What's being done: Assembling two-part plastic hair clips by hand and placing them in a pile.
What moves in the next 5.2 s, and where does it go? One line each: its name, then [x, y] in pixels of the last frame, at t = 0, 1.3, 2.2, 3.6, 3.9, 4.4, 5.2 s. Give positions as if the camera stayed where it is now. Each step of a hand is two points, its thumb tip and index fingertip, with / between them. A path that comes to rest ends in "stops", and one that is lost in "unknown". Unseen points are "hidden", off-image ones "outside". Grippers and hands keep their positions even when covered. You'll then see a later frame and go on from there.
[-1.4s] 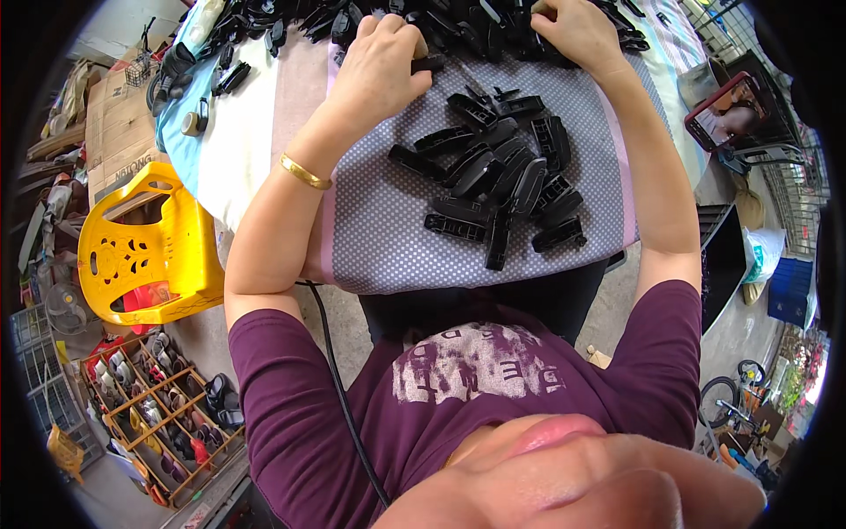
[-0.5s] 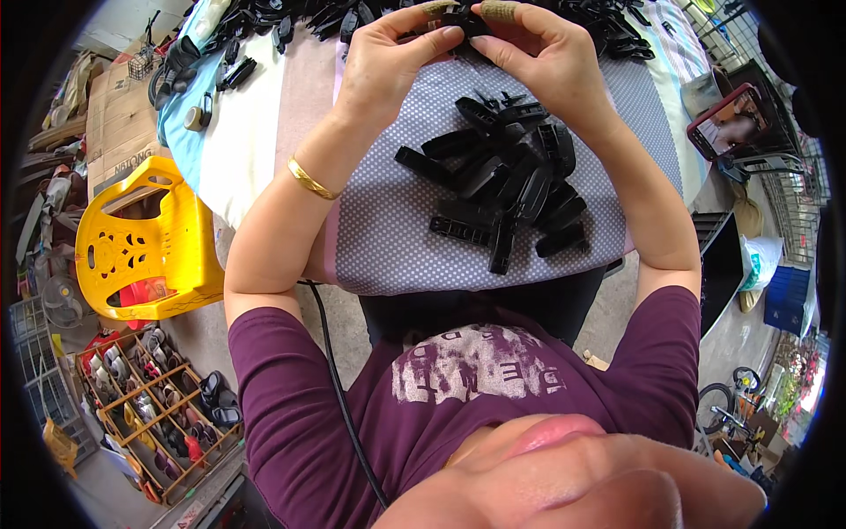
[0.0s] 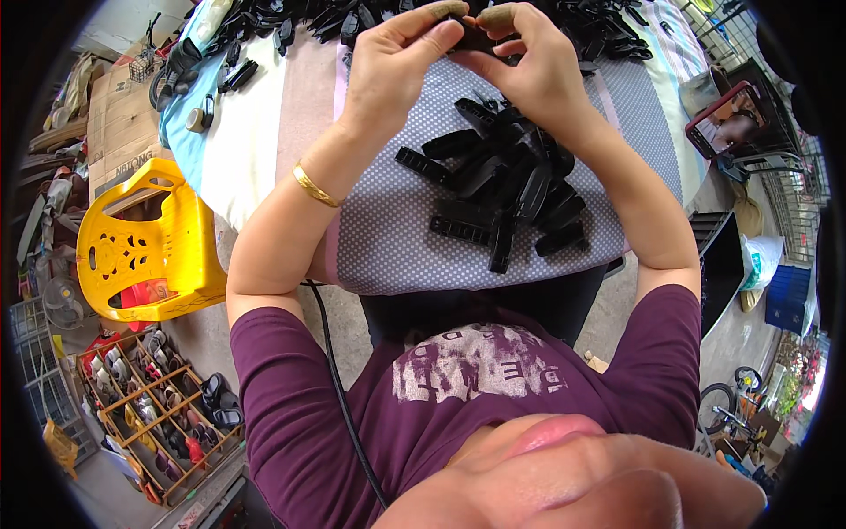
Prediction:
black plastic hair clip: [472, 37] [473, 135] [473, 135] hidden hidden hidden hidden
left hand: [445, 36]/[450, 14] [457, 49]/[462, 25] [442, 24]/outside [473, 35]/[482, 28] [460, 14]/[472, 6] [456, 21]/outside [520, 107]/[527, 74]
right hand: [460, 54]/[467, 30] outside [472, 51]/[469, 32] outside [491, 23]/[491, 3] [489, 31]/[496, 11] [556, 4]/[551, 2]

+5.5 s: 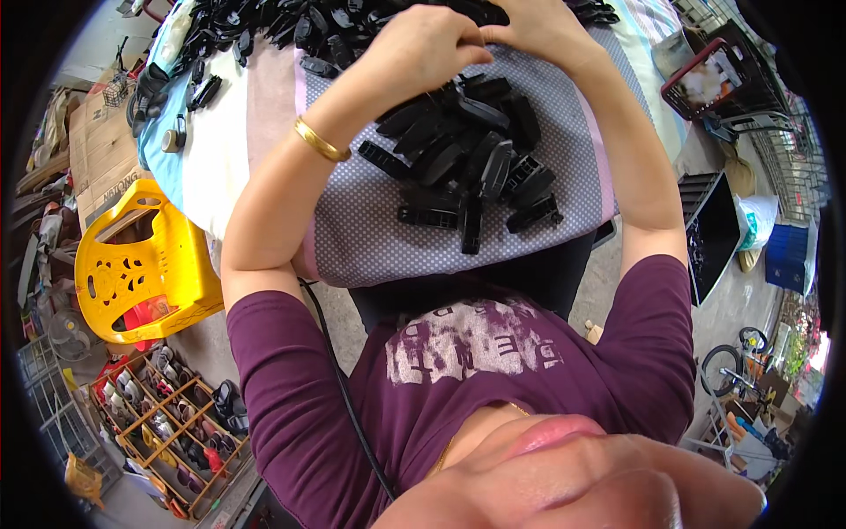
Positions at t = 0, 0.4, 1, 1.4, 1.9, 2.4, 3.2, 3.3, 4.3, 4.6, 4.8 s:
left hand: [478, 59]/[473, 42] [514, 38]/[505, 29] outside [415, 21]/[427, 12] [414, 12]/outside [404, 8]/outside [506, 44]/[499, 30] [503, 42]/[496, 27] [409, 5]/outside [403, 14]/outside [404, 0]/outside
right hand: [481, 35]/outside outside outside [451, 12]/outside [444, 17]/outside [427, 47]/[429, 41] outside outside [430, 31]/[426, 30] [424, 31]/[429, 30] [434, 24]/[429, 26]

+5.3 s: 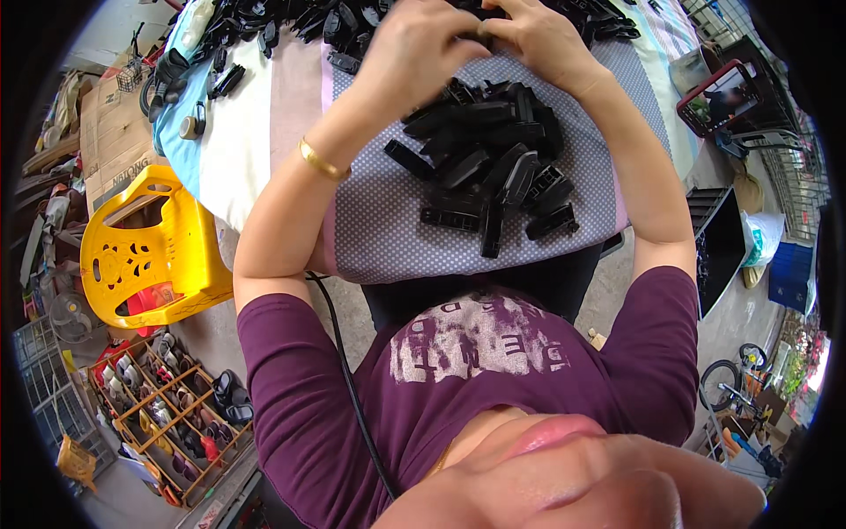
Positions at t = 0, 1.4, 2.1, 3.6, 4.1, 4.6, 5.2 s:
left hand: [473, 60]/[477, 30] [434, 13]/outside [572, 81]/[551, 55] [445, 17]/outside [442, 12]/outside [501, 66]/[512, 31] [570, 59]/[583, 56]
right hand: [500, 43]/[483, 33] [457, 47]/[455, 31] outside [473, 21]/outside [466, 33]/[461, 17] [537, 8]/[525, 7] [593, 38]/[596, 31]

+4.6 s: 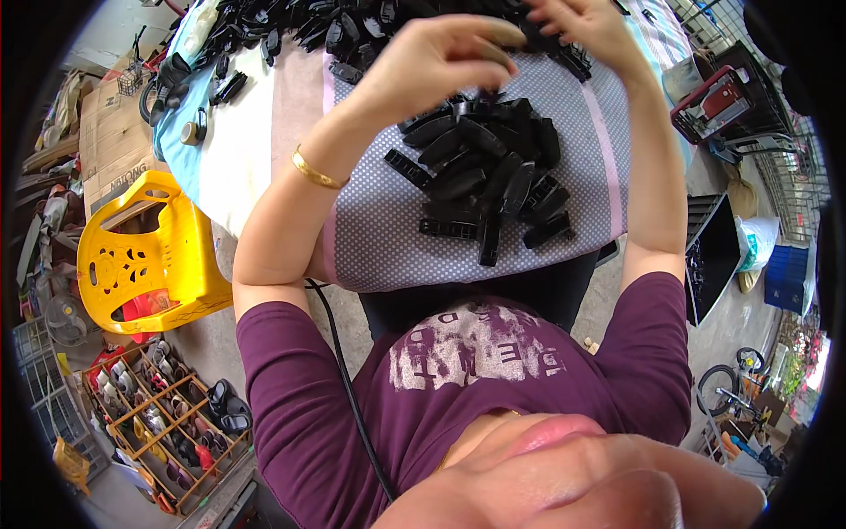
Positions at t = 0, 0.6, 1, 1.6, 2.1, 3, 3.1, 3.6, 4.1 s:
black plastic hair clip: hidden hidden [503, 13] [486, 14] [485, 29] hidden hidden hidden hidden
black plastic hair clip: hidden hidden hidden hidden hidden [527, 20] [510, 13] [458, 14] [483, 11]
left hand: [496, 78]/[507, 43] [563, 69]/[576, 66] [489, 16]/[492, 8] [471, 9]/outside [484, 27]/[499, 5] [530, 11]/[534, 15] [513, 17]/[520, 17] [455, 11]/[468, 5] [459, 14]/outside
right hand: [531, 20]/[520, 19] [585, 48]/[589, 41] [527, 14]/outside [481, 30]/outside [500, 40]/[494, 32] [568, 11]/[555, 1] [595, 28]/[579, 11] outside [494, 17]/[481, 3]

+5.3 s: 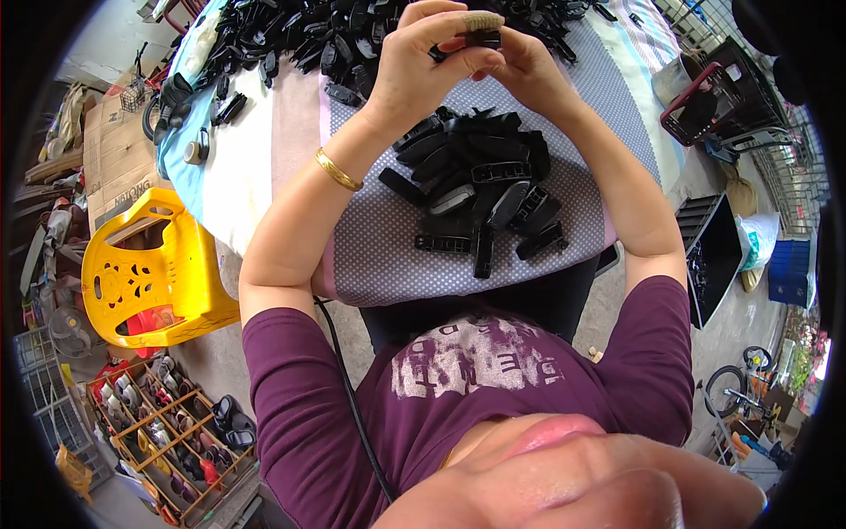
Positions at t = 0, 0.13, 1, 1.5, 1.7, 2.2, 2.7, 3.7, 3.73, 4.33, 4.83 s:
black plastic hair clip: [473, 41] [477, 40] [504, 109] [518, 156] [518, 156] [518, 156] [518, 156] hidden hidden hidden hidden
black plastic hair clip: hidden hidden hidden hidden [539, 43] [475, 21] [470, 29] [568, 195] stops
black plastic hair clip: hidden hidden hidden hidden hidden hidden hidden hidden hidden [458, 22] [475, 22]
left hand: [482, 55]/[486, 21] [478, 57]/[488, 29] [542, 104]/[530, 89] [523, 62]/[526, 62] [516, 48]/[525, 36] [457, 36]/[460, 14] [450, 29]/[456, 11] [513, 88]/[506, 80] [510, 76]/[506, 71] [461, 39]/[462, 23] [454, 44]/[453, 30]
right hand: [467, 64]/[447, 37] [465, 63]/[448, 33] outside [557, 48]/[554, 33] [560, 21]/[553, 8] [491, 18]/[478, 21] [475, 39]/[472, 28] [564, 70]/[543, 39] [544, 61]/[530, 35] [533, 41]/[532, 22] [498, 22]/[493, 5]

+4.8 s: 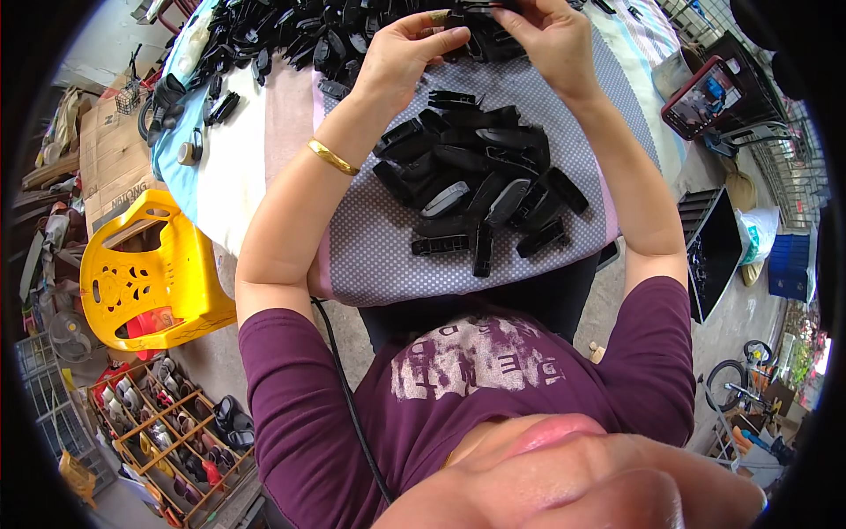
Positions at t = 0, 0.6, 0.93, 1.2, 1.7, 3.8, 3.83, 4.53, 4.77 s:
black plastic hair clip: [469, 15] [460, 13] [457, 14] [469, 18] [466, 85] hidden hidden hidden hidden
left hand: [447, 38]/[446, 23] [450, 27]/[447, 6] [451, 27]/[450, 9] [439, 16]/[455, 2] [471, 73]/[481, 46] [405, 38]/[417, 18] [404, 38]/[417, 18] [520, 69]/[511, 53] [505, 63]/[512, 46]
right hand: [493, 14]/outside [472, 33]/outside [471, 40]/[466, 13] [465, 45]/[463, 19] [460, 96]/[447, 76] [426, 73]/[424, 58] [425, 74]/[425, 60] [564, 22]/[556, 3] outside

